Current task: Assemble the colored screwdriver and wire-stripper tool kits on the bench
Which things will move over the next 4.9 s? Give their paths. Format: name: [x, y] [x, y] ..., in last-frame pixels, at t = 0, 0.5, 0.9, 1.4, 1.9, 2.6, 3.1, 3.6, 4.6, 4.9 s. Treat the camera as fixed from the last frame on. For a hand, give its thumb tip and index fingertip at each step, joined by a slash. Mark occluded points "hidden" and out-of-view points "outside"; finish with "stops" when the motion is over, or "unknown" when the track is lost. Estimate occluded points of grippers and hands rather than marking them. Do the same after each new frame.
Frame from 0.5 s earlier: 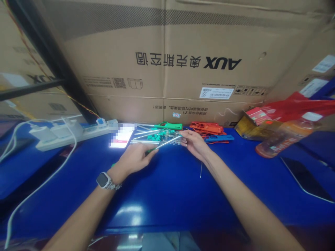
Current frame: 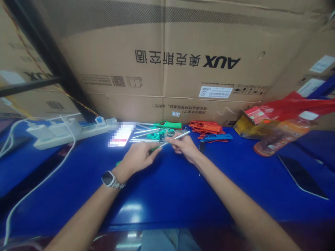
green long-nozzle lighter: [156, 146] [158, 147] [159, 146] [160, 143] [165, 141] [157, 159] [168, 158] [165, 157] [157, 157] [157, 157]
black and yellow screwdriver: [202, 151] [202, 151] [202, 151] [202, 151] [202, 151] [202, 151] [199, 157] [200, 157] [181, 132] [185, 131]
left hand: [161, 150]/[162, 153] [161, 150]/[160, 138] [161, 150]/[159, 136] [165, 150]/[163, 134] [167, 141]/[167, 148] [157, 147]/[151, 159] [169, 154]/[165, 158] [187, 158]/[186, 155] [161, 144]/[163, 147] [163, 147]/[163, 144]
right hand: [167, 140]/[177, 143] [155, 145]/[158, 145] [159, 144]/[161, 145] [161, 139]/[163, 141] [165, 137]/[166, 143] [164, 164]/[164, 156] [189, 149]/[190, 150] [197, 152]/[199, 154] [174, 133]/[175, 133] [177, 131]/[177, 132]

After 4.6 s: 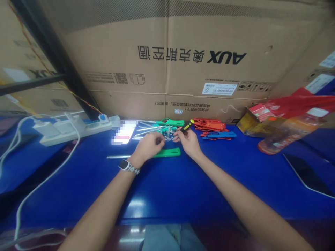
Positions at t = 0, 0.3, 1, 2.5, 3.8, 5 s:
black and yellow screwdriver: [184, 128] [188, 127] [191, 124] [181, 127] [180, 128] [177, 130]
left hand: [163, 141]/[165, 143] [165, 143]/[165, 141] [169, 141]/[168, 142] [174, 153]/[172, 150] [176, 142]/[174, 142] [177, 145]/[178, 146]
right hand: [177, 130]/[177, 130] [179, 128]/[180, 129] [182, 125]/[182, 127] [173, 133]/[176, 133] [171, 133]/[176, 133] [171, 138]/[169, 138]

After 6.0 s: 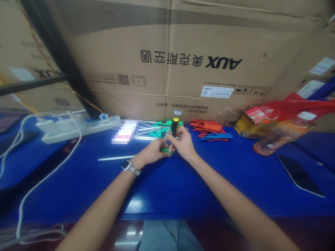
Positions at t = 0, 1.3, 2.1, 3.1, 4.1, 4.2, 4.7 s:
green long-nozzle lighter: [156, 153] [156, 152] [156, 152] [157, 153] [160, 153] [164, 150] [169, 121]
black and yellow screwdriver: [174, 130] [177, 128] [176, 127] [180, 130] [189, 155] stops
left hand: [172, 155]/[168, 152] [172, 154]/[168, 151] [172, 154]/[168, 150] [172, 154]/[168, 150] [163, 157]/[163, 150] [168, 154]/[170, 148] [162, 123]/[166, 121]
right hand: [164, 134]/[176, 134] [165, 132]/[172, 133] [168, 129]/[173, 130] [169, 133]/[176, 133] [182, 146]/[188, 148] [176, 150]/[179, 142] [182, 129]/[178, 120]

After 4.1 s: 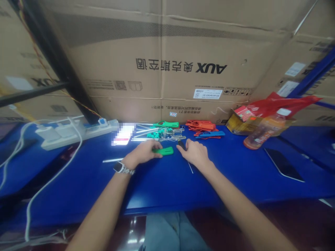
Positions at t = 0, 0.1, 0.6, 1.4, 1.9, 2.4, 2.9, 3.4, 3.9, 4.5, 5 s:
green long-nozzle lighter: [158, 153] [162, 150] [165, 122] [163, 124] stops
red plastic handle shell: hidden hidden hidden hidden hidden hidden [199, 122] [197, 121] [183, 124] [167, 146] [164, 148]
red plastic handle shell: hidden hidden hidden hidden hidden hidden [203, 123] [201, 123] [195, 130] [182, 129] [187, 130]
left hand: [161, 156]/[161, 150] [166, 153]/[168, 148] [159, 125]/[162, 122] [164, 132]/[168, 131] [186, 140]/[189, 139] [189, 126]/[194, 122] [190, 124]/[191, 123] [188, 120]/[190, 121] [170, 128]/[174, 124] [163, 154]/[162, 145] [153, 135]/[156, 133]
right hand: [178, 145]/[185, 147] [173, 149]/[176, 142] [177, 129]/[174, 121] [182, 135]/[180, 132] [200, 142]/[196, 141] [207, 129]/[206, 124] [201, 126]/[199, 125] [197, 127]/[195, 122] [190, 133]/[186, 131] [182, 132]/[181, 129] [184, 133]/[185, 127]

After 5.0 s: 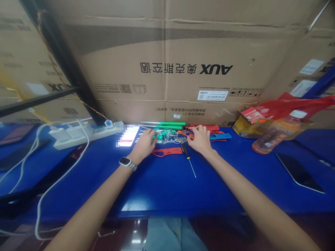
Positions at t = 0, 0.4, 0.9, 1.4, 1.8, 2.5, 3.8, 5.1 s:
red plastic handle shell: [191, 132] [196, 138] stops
metal nozzle tube with wires: [145, 133] [150, 132] [154, 123] [152, 133] [151, 133] [147, 143] [135, 152] [132, 150]
left hand: [157, 137]/[160, 136] [158, 132]/[159, 131] [162, 124]/[164, 123] [161, 132]/[160, 132] [159, 132]/[158, 132] [157, 145]/[153, 144] [155, 156]/[159, 152] [154, 153]/[158, 151]
right hand: [188, 136]/[189, 129] [172, 134]/[174, 132] [177, 128]/[178, 125] [169, 146]/[173, 131] [165, 144]/[165, 144] [176, 145]/[174, 142] [171, 152]/[171, 153] [168, 157]/[169, 158]

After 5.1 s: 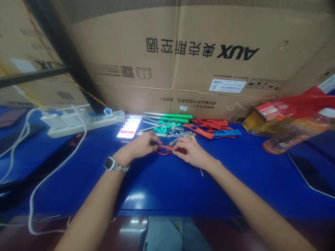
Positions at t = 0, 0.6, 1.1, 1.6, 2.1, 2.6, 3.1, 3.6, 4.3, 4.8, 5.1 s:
black and yellow screwdriver: [200, 169] [200, 169] [200, 169] [200, 169] [200, 169] [200, 169] [200, 169] [201, 165] [209, 149] [212, 151] [212, 151]
red plastic handle shell: [169, 150] [170, 152] [170, 152] [171, 151] [174, 151] [177, 150] [176, 150] [172, 151] stops
metal nozzle tube with wires: [134, 143] [134, 142] [134, 143] [136, 142] [135, 144] [138, 143] [138, 142] [126, 147] stops
left hand: [158, 147]/[162, 145] [164, 151]/[167, 152] [163, 150]/[165, 153] [164, 153]/[166, 158] [170, 155]/[173, 154] [173, 158]/[172, 159] [173, 158]/[171, 162] [162, 142]/[166, 139] [161, 142]/[164, 140] [160, 137]/[161, 138] [162, 135]/[161, 128]
right hand: [173, 152]/[173, 153] [176, 151]/[171, 152] [176, 154]/[174, 157] [177, 159]/[175, 157] [179, 158]/[173, 157] [176, 143]/[173, 142] [179, 150]/[176, 150] [180, 151]/[174, 149] [177, 140]/[173, 138] [167, 126]/[167, 125] [166, 127]/[168, 126]

